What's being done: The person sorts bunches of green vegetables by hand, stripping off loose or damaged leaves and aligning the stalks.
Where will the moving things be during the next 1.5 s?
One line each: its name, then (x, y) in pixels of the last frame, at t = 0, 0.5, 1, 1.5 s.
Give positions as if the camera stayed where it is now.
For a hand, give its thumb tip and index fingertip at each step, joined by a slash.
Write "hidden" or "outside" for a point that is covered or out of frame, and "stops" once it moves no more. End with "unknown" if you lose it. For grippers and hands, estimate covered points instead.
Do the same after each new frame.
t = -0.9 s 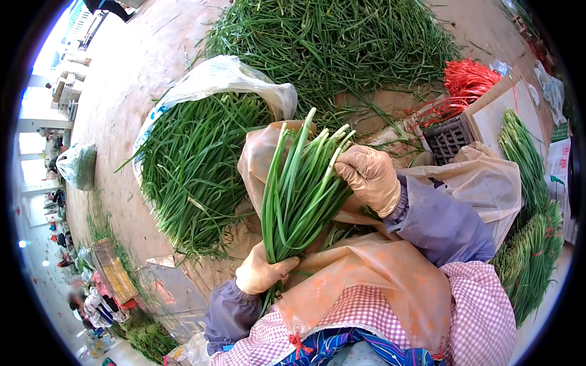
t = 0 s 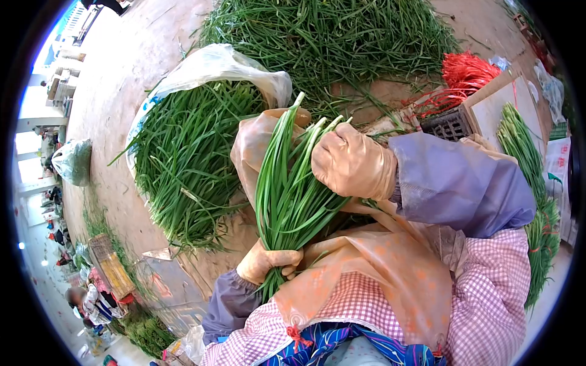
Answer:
right hand: (330, 173)/(323, 159) (319, 156)/(322, 153) (354, 172)/(356, 174) outside

